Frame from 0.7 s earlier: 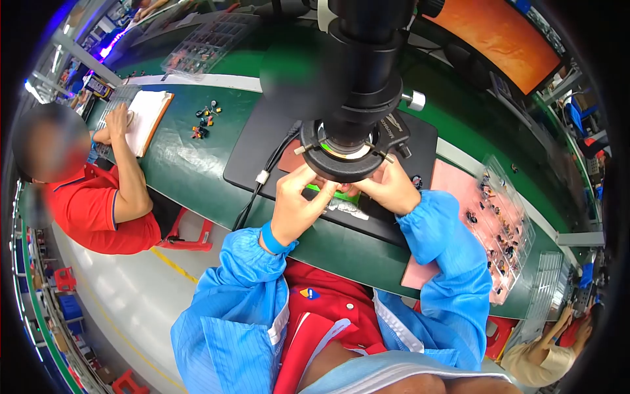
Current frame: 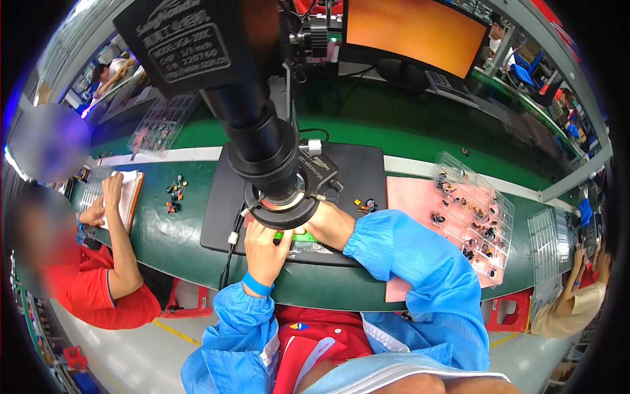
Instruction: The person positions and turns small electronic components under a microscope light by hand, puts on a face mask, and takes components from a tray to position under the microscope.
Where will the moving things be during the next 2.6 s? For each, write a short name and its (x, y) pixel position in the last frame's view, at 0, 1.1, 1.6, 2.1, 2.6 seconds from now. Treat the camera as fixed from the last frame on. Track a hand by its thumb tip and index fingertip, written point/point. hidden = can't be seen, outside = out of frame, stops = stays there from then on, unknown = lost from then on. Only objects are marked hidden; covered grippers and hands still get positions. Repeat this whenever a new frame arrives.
left hand: (291, 228)/(287, 223) (289, 227)/(284, 220) (289, 229)/(287, 220) (294, 230)/(294, 221) (272, 226)/(270, 215)
right hand: (302, 223)/(293, 217) (321, 217)/(322, 212) (312, 220)/(313, 214) (308, 225)/(308, 216) (319, 208)/(326, 195)

